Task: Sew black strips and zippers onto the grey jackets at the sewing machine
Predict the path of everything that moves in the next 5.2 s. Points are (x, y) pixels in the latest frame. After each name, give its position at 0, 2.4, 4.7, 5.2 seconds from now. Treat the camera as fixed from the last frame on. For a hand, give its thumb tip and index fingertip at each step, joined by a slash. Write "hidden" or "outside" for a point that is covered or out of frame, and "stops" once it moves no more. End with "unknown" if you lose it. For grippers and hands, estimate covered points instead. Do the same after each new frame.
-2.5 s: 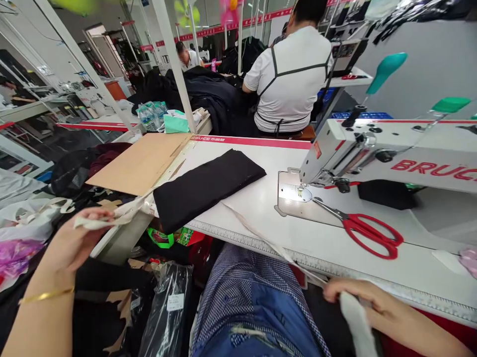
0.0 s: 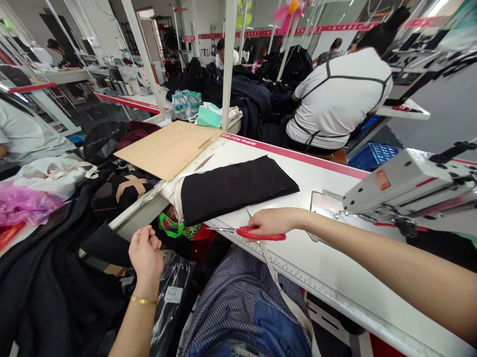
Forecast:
red-handled scissors: (250, 233) (378, 272) stops
right hand: (242, 235)/(263, 237) outside unknown

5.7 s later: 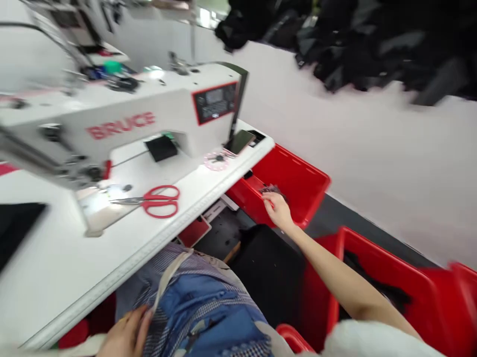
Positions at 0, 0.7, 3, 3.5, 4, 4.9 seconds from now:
red-handled scissors: (151, 201) (172, 176) (172, 181) stops
white cloth strip with paper tag: (147, 281) (80, 333) hidden (104, 233) hidden outside
stack of black fabric strips: (15, 230) (15, 230) outside outside stops
right hand: (266, 201)/(260, 200) (173, 183)/(170, 177) unknown

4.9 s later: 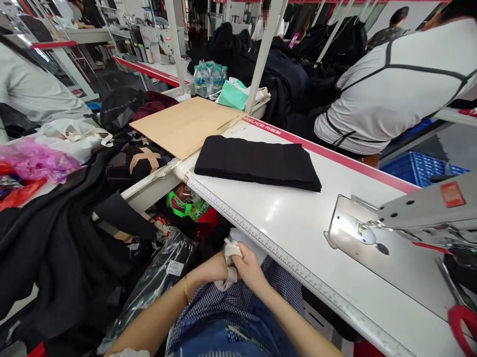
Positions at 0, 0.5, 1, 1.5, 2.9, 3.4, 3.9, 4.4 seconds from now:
white cloth strip with paper tag: (231, 262) (176, 183) (178, 208) (192, 212) (219, 224) (220, 223) stops
left hand: (244, 276)/(243, 261) (181, 178)/(178, 175) (185, 199)/(181, 202) (202, 210)/(205, 211) unknown
right hand: (234, 254)/(230, 256) (260, 208)/(254, 206) (253, 212)/(249, 212) (239, 225)/(237, 212) (226, 219)/(218, 219) stops

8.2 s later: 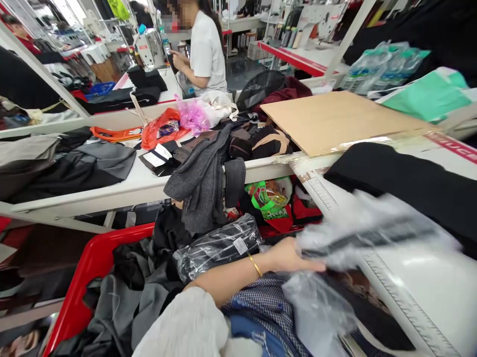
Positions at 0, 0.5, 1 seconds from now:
white cloth strip with paper tag: (343, 350) (323, 328) (348, 333)
clear plastic bag of black zippers: (369, 236) (310, 273) (325, 291)
left hand: (331, 274)/(328, 256) (317, 287)/(313, 276) (323, 334)/(317, 272)

